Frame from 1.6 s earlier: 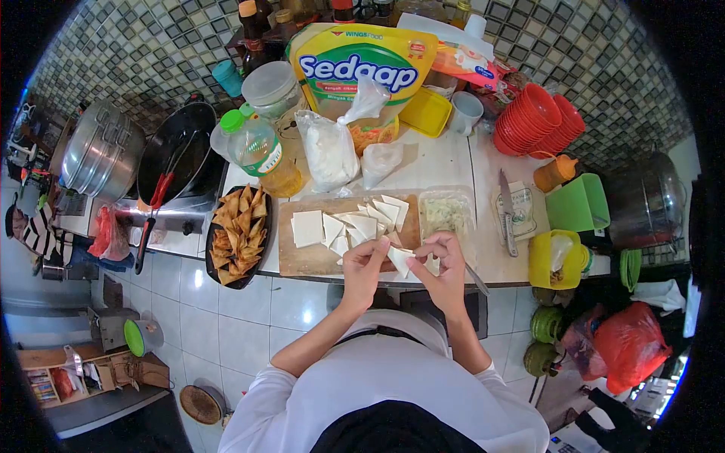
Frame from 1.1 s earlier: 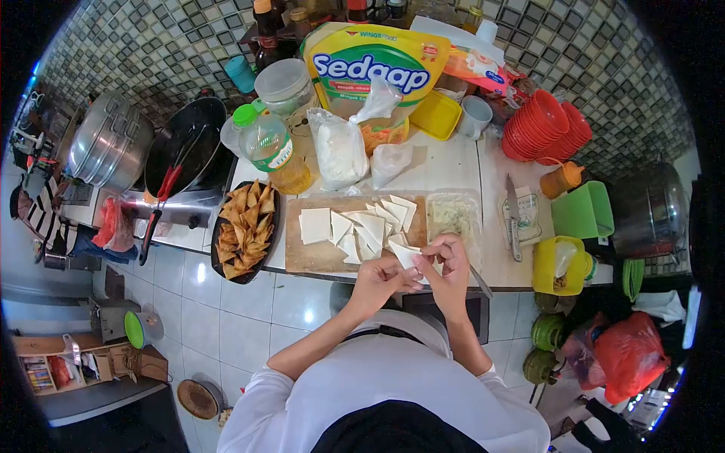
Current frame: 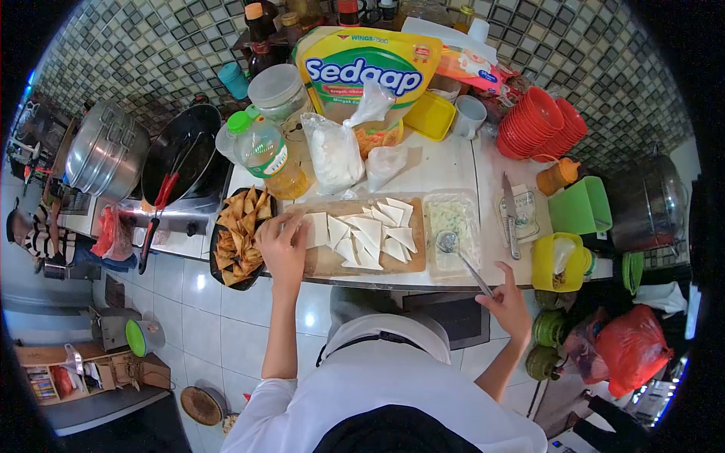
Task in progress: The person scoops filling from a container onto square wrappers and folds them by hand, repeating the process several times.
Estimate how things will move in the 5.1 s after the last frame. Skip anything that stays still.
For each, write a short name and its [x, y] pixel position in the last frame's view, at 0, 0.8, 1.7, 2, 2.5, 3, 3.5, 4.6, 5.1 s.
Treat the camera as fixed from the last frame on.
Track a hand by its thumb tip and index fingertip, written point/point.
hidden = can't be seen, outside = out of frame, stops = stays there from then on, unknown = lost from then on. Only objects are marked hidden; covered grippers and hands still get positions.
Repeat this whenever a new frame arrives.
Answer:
metal spoon: [469, 266] [467, 248] [470, 245] [452, 248] [458, 250] [458, 248] [494, 245] [496, 283] [510, 284]
white dough wrapper: [314, 230] [313, 230] [433, 324] [432, 321] [429, 319] [428, 320] [438, 316] [454, 248] [459, 249]
left hand: [303, 227]/[298, 214] [300, 225]/[296, 214] [425, 328]/[436, 321] [429, 325]/[433, 317] [428, 323]/[424, 319] [426, 323]/[427, 317] [433, 321]/[442, 314] [447, 264]/[456, 246] [455, 261]/[462, 247]
right hand: [482, 297]/[497, 266] [474, 252]/[471, 249] [484, 253]/[479, 243] [462, 260]/[458, 248] [475, 254]/[468, 250] [483, 247]/[471, 246] [534, 251]/[518, 246] [516, 315]/[512, 294] [510, 319]/[512, 299]

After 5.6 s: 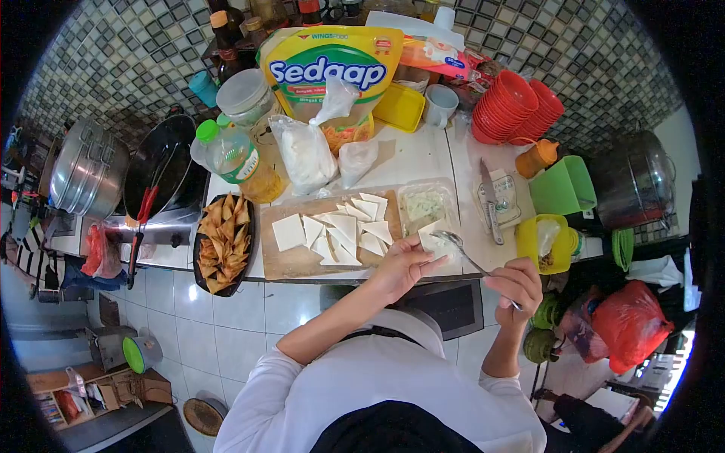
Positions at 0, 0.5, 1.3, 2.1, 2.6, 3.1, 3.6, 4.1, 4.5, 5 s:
metal spoon: [477, 266] [482, 257] [471, 237] [440, 242] stops
white dough wrapper: [436, 238] [428, 229] [408, 218] [416, 234] [405, 241] [408, 253] [401, 252] [400, 253] [359, 253] [339, 233]
left hand: [433, 253]/[441, 238] [426, 248]/[433, 228] [400, 233]/[411, 215] [399, 243]/[420, 229] [404, 244]/[404, 253] [391, 239]/[399, 248] [400, 257]/[407, 259] [403, 265]/[411, 257] [295, 228]/[308, 221] [283, 236]/[269, 223]
right hand: [486, 296]/[486, 277] [507, 296]/[500, 275] [505, 237]/[497, 236] [428, 253]/[427, 245] [418, 241]/[424, 241] [415, 249]/[419, 247] [413, 257]/[414, 256] [411, 256]/[414, 257] [368, 253]/[375, 251] [457, 231]/[469, 214]

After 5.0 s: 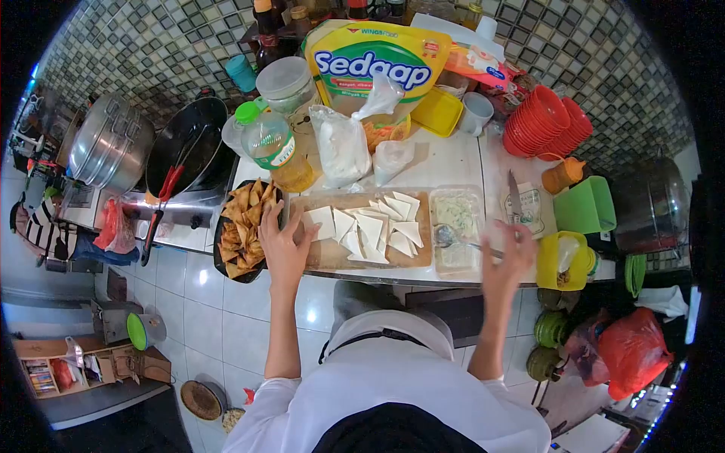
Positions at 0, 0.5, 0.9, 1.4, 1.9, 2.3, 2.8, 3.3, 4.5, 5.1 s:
metal spoon: [469, 243] [470, 244] [470, 244] [480, 234] [472, 245] [462, 246] [472, 255] [471, 260] [479, 272] [473, 287]
white dough wrapper: [319, 223] [320, 223] [282, 214] [433, 320] [431, 322] [432, 323] [432, 322] [431, 322] [441, 252] [441, 249]
left hand: [313, 227]/[299, 212] [308, 221]/[303, 215] [260, 220]/[267, 212] [433, 320]/[433, 320] [431, 326]/[421, 322] [430, 326]/[422, 322] [432, 326]/[422, 322] [431, 327]/[422, 321] [437, 270]/[445, 244] [441, 267]/[446, 242]
right hand: [486, 239]/[499, 223] [490, 245]/[498, 237] [492, 253]/[503, 237] [503, 233]/[496, 230] [484, 261]/[483, 252] [477, 273]/[471, 261] [482, 270]/[479, 266] [483, 275]/[482, 272] [520, 284]/[507, 281] [505, 318]/[494, 300]

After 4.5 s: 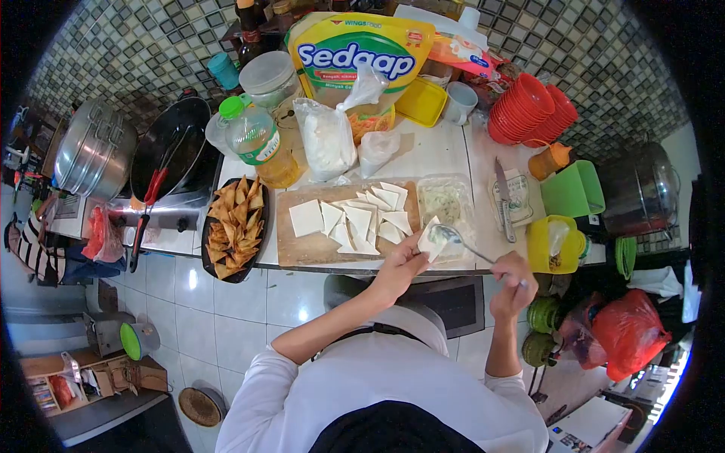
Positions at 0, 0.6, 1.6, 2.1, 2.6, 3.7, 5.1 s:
metal spoon: [476, 253] [473, 266] [484, 255] [499, 236] [458, 243] [473, 244] [511, 242]
white dough wrapper: [433, 239] [433, 236] [432, 236] [410, 228] [380, 219] [417, 229] [436, 231]
left hand: [429, 258]/[435, 232] [433, 255]/[436, 230] [432, 257]/[436, 225] [416, 249]/[419, 219] [371, 228]/[382, 208] [400, 230]/[415, 222] [417, 225]/[437, 223]
right hand: [515, 266]/[501, 265] [503, 301]/[490, 284] [520, 293]/[508, 279] [534, 253]/[520, 248] [480, 246]/[472, 243] [511, 257]/[494, 254] [539, 280]/[530, 265]

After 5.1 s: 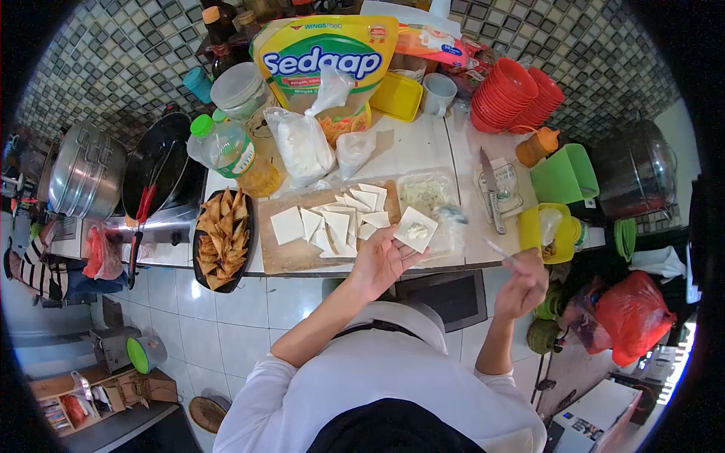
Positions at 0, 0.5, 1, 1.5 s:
metal spoon: [487, 240] [442, 235] stops
white dough wrapper: [416, 230] [399, 230] [405, 239] [401, 246]
left hand: [395, 226]/[416, 222] [373, 224]/[396, 217] [386, 243]/[400, 230] [397, 256]/[397, 267]
right hand: [523, 277]/[513, 262] [491, 236]/[508, 228] [416, 257]/[414, 251] [409, 243]/[413, 237]

